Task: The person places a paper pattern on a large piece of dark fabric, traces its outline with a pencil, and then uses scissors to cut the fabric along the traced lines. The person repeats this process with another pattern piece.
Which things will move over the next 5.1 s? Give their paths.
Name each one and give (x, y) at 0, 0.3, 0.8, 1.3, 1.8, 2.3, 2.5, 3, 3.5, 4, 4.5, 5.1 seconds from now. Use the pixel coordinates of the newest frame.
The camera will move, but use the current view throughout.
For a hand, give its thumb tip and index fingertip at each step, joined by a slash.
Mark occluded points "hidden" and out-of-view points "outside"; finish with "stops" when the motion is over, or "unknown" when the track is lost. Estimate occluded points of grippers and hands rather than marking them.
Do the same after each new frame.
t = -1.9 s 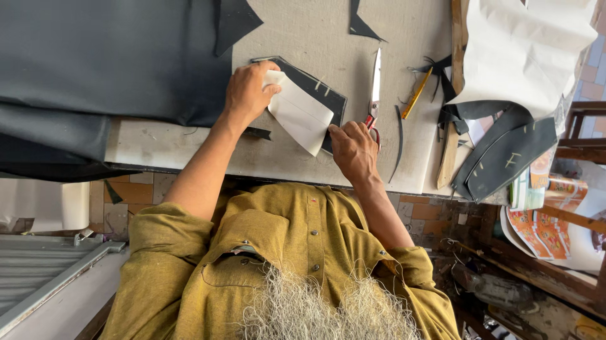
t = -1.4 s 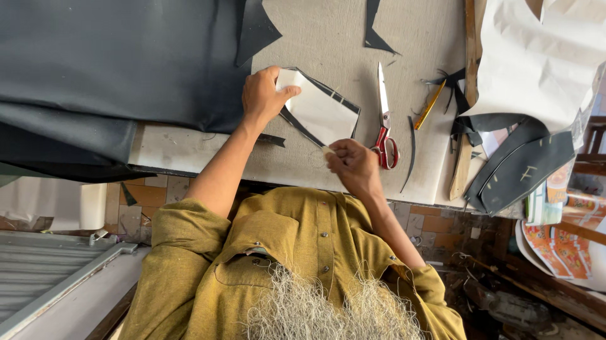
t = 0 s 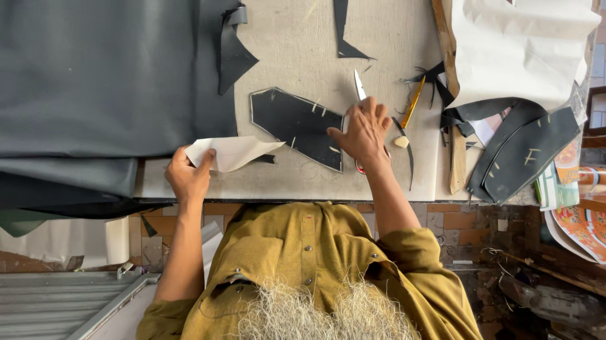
small white paper pattern: (233, 152) (231, 152) (226, 148) (223, 151) (234, 145) (228, 201) (211, 249) (186, 238) hidden hidden hidden hidden
chalk-outlined dark fabric panel: (296, 126) (310, 125) (443, 110) (534, 156) (521, 152) stops
red-handled scissors: (363, 99) (363, 99) (363, 99) (363, 99) (363, 99) (363, 123) (366, 116) (388, 110) (392, 109) (398, 102) (398, 102) (328, 98)
large dark fabric sheet: (109, 80) (109, 80) (109, 80) (109, 80) (109, 80) (109, 80) (109, 80) (109, 80) (109, 80) (109, 44) (93, 58) (123, 13)
left hand: (211, 151)/(203, 151) (213, 151)/(201, 150) (209, 152)/(203, 153) (211, 140)/(202, 136) (211, 131)/(191, 135) (209, 201)/(200, 194) (198, 241)/(189, 248) (173, 238)/(160, 228) (179, 181)/(183, 169) (179, 151)/(185, 129) (212, 107)/(186, 70) (256, 81)/(241, 58)
right hand: (331, 134)/(349, 117) (332, 132)/(337, 125) (434, 138)/(450, 130) (516, 184)/(525, 180) (503, 182)/(522, 176) (339, 176)/(337, 155) (341, 162)/(343, 152) (363, 140)/(366, 135) (364, 137)/(367, 131) (329, 34)/(329, 2) (325, 60)/(329, 49) (349, 101)/(365, 99)

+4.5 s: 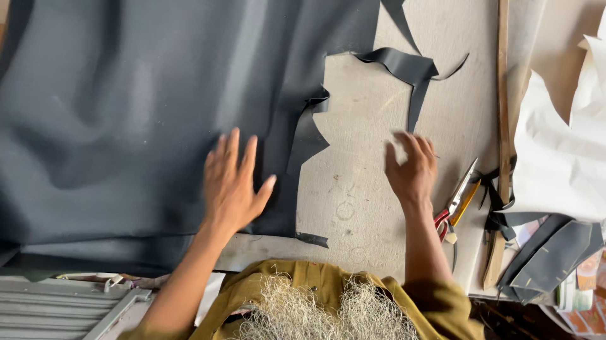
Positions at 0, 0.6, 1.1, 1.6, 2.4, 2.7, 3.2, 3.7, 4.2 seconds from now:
red-handled scissors: (454, 204) (388, 190) (331, 178) (313, 130) (358, 91) (373, 75) outside outside (443, 106)
large dark fabric sheet: (156, 123) (196, 71) (190, 59) (171, 106) (182, 97) (178, 90) (186, 74) (187, 76) (256, 48)
left hand: (269, 181)/(250, 141) (313, 152)/(302, 128) (297, 134)/(296, 121) (296, 123)/(294, 120) (294, 128)/(292, 125) (289, 125)/(286, 124) (288, 129)/(286, 129) (288, 130)/(287, 130) (308, 128)/(316, 105)
right hand: (389, 146)/(395, 136) (396, 178)/(411, 177) (348, 179)/(331, 177) (323, 137)/(310, 162) (360, 91)/(352, 118) (385, 77)/(368, 108) outside/(388, 18) outside/(389, 16) (426, 131)/(436, 135)

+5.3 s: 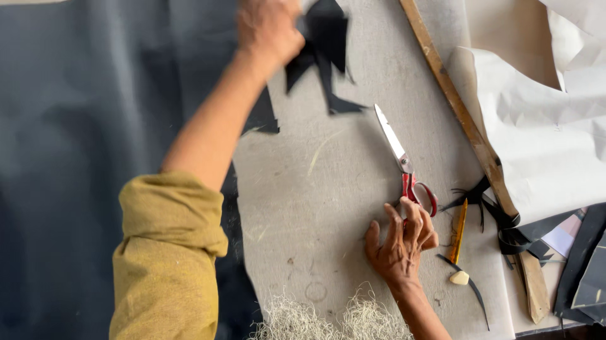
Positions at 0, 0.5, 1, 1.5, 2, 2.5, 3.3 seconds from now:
red-handled scissors: (404, 165) (415, 181) (426, 182) (442, 196) stops
large white paper pattern: (544, 127) (544, 127) (544, 127) (544, 127) outside (422, 237) (332, 246)
right hand: (376, 226)/(389, 206) (367, 241)/(382, 221) (369, 229)/(385, 212) (421, 234)/(452, 215) (531, 192)/(535, 182) (366, 311)/(353, 307) (411, 296)/(414, 273)

